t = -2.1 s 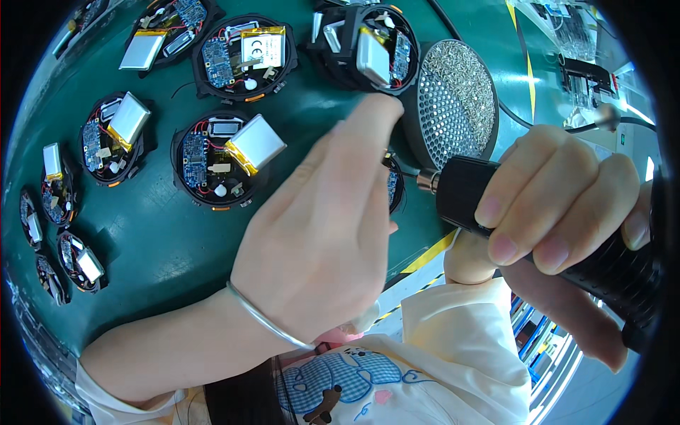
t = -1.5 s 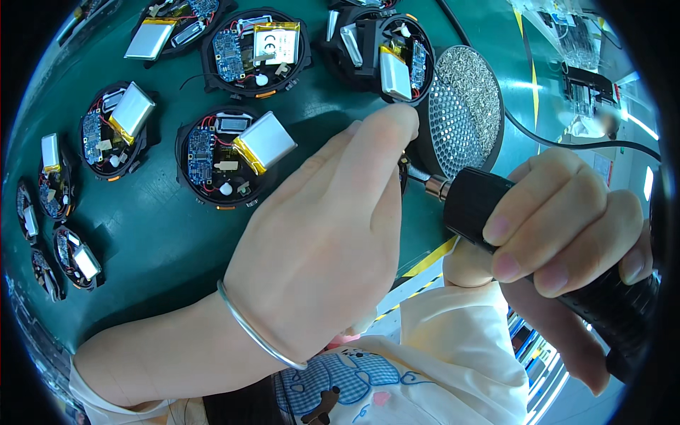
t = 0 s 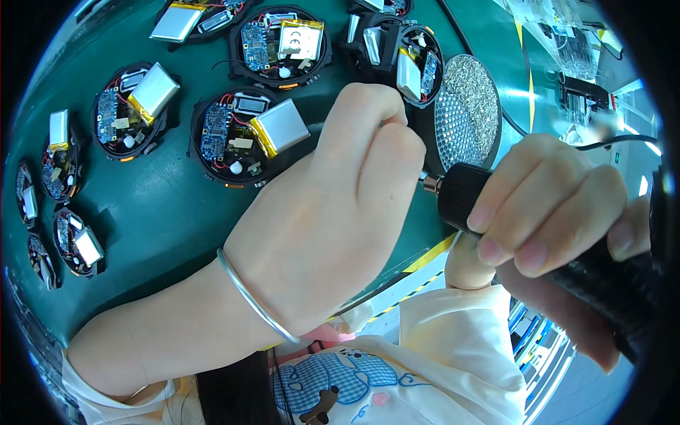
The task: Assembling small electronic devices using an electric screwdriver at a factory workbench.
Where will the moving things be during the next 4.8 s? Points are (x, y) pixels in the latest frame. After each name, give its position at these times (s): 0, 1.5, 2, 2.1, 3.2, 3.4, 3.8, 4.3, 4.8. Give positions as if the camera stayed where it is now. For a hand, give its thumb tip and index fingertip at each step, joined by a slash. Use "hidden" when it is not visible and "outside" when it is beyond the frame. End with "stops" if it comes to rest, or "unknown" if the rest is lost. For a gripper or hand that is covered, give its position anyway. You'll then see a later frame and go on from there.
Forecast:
black electric screwdriver: (542, 239) (578, 166) (579, 166) (578, 164) (581, 190) (578, 192) (579, 183) (561, 194) (550, 217)
round black device casing with battery: hidden hidden (405, 3) (400, 3) outside outside outside outside hidden
stack of black device casings: (395, 58) (341, 89) (377, 22) (374, 22) (391, 5) stops
round black device casing with battery: (204, 11) (204, 11) hidden hidden (241, 105) (323, 144) (348, 153) (369, 166) (375, 168)
round black device casing with CE-labelled battery: (280, 47) (280, 47) (280, 47) (280, 47) (289, 190) (347, 223) (349, 237) stops
round black device casing with battery: (240, 136) (240, 136) (240, 136) (240, 136) (254, 258) (270, 273) (305, 304) stops
round black device casing with battery: (132, 110) (132, 110) hidden hidden hidden (235, 203) (224, 200) (210, 197) (210, 197)
left hand: (361, 216)/(404, 159) (341, 144)/(384, 104) (351, 42)/outside (331, 42)/outside (284, 267)/(284, 159) (339, 271)/(347, 200) (332, 200)/(365, 145) (349, 220)/(380, 155) (347, 213)/(394, 166)
right hand: (558, 389)/(622, 259) (626, 220)/(605, 147) (626, 217)/(605, 141) (625, 214)/(603, 138) (609, 285)/(631, 181) (598, 300)/(633, 175) (594, 308)/(635, 154) (581, 334)/(627, 179) (603, 337)/(627, 216)

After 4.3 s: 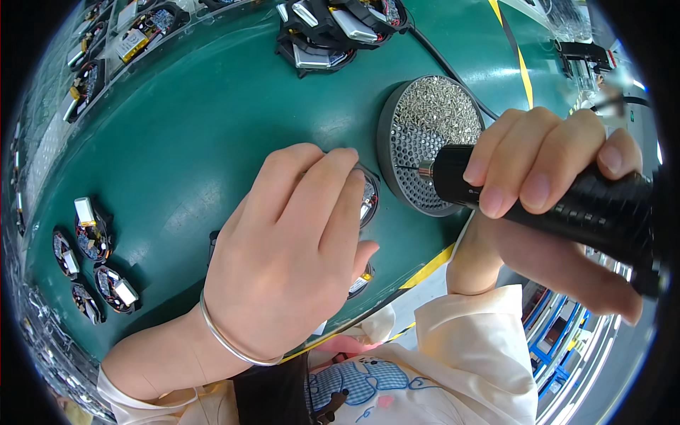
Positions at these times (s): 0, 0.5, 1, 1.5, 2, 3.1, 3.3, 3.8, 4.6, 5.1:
black electric screwdriver: (542, 197) (539, 219) (512, 263) (542, 181) (532, 175) (517, 232) (517, 238) (497, 249) (525, 151) (517, 198)
round black device casing with battery: (348, 197) (355, 197) (364, 190) (353, 199) (352, 197) (355, 198) (351, 199) (359, 195) (355, 189) (356, 196)
left hand: (342, 246)/(353, 187) (341, 240)/(370, 193) (340, 238)/(369, 194) (332, 245)/(363, 205) (333, 240)/(355, 197) (331, 239)/(357, 190) (331, 242)/(354, 188) (339, 236)/(373, 180) (335, 229)/(364, 180) (336, 235)/(365, 191)
right hand: (584, 345)/(615, 174) (607, 350)/(628, 208) (522, 418)/(580, 299) (624, 315)/(622, 164) (605, 330)/(608, 160) (576, 381)/(593, 265) (568, 389)/(594, 282) (549, 403)/(569, 315) (600, 311)/(577, 170) (587, 361)/(584, 238)

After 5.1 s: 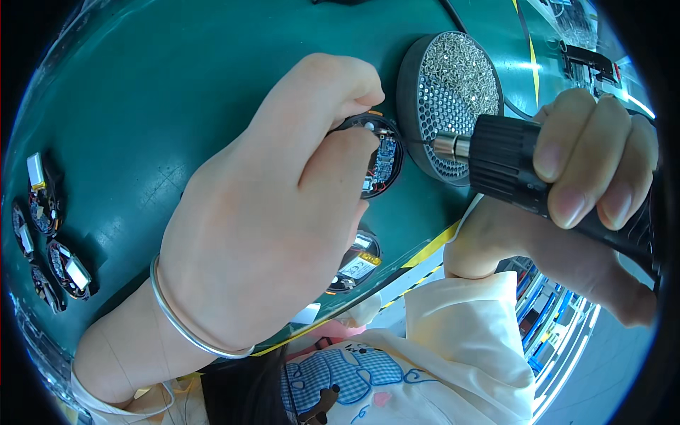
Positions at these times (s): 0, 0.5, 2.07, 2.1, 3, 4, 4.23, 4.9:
black electric screwdriver: (552, 175) (548, 191) (572, 133) (569, 131) (554, 219) (568, 175) (571, 139) (557, 129)
round black device casing with battery: (363, 155) (369, 151) (284, 61) stops
round black device casing with CE-labelled battery: (354, 262) (354, 262) (363, 200) (360, 196) (356, 171) (348, 151) (365, 155) (355, 159)
left hand: (339, 201)/(384, 145) (337, 204)/(391, 146) (357, 247)/(369, 211) (351, 244)/(371, 207) (333, 240)/(365, 166) (325, 224)/(361, 164) (332, 208)/(382, 170) (330, 216)/(363, 176)
right hand: (607, 352)/(629, 224) (584, 379)/(631, 253) (630, 292)/(634, 133) (630, 289)/(632, 127) (597, 375)/(603, 278) unknown

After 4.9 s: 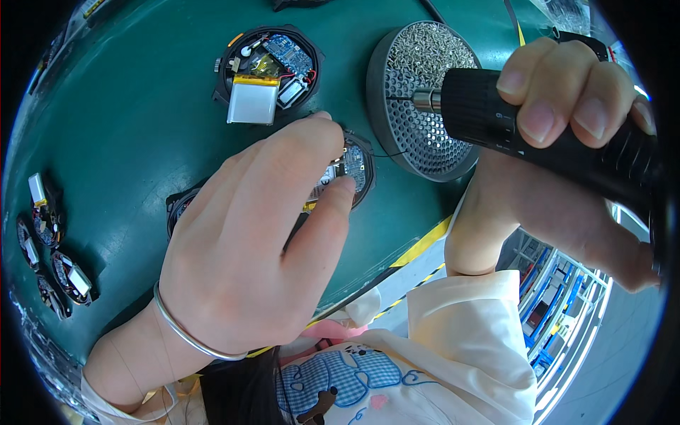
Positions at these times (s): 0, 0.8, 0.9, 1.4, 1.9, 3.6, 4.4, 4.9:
black electric screwdriver: (542, 125) (501, 249) (500, 252) (536, 201) (551, 200) (520, 187) (470, 212) (487, 163)
round black device casing with CE-labelled battery: (336, 170) (323, 176) (327, 177) (327, 172) (328, 177) hidden hidden (297, 179)
left hand: (316, 225)/(344, 187) (309, 232)/(325, 194) (313, 234)/(324, 192) (326, 227)/(332, 199) (341, 218)/(355, 201) (297, 208)/(336, 137) (301, 211)/(294, 170) (304, 222)/(301, 187)
right hand: (620, 319)/(643, 144) (562, 415)/(589, 348) (558, 420)/(578, 365) unknown

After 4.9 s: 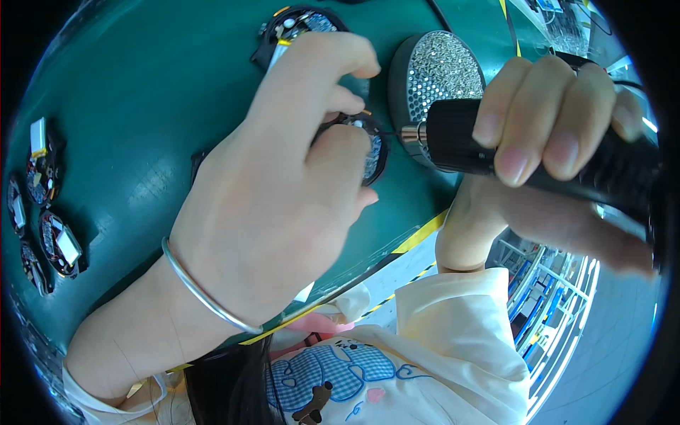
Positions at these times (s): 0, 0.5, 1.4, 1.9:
black electric screwdriver: (537, 149) (577, 119) (583, 121) (604, 152)
round black device casing with CE-labelled battery: (356, 149) (355, 16) stops
round black device casing with battery: (300, 291) (300, 291) (391, 151) (407, 121)
left hand: (351, 196)/(371, 153) (261, 202)/(293, 36) (365, 207)/(415, 146) (376, 181)/(431, 102)

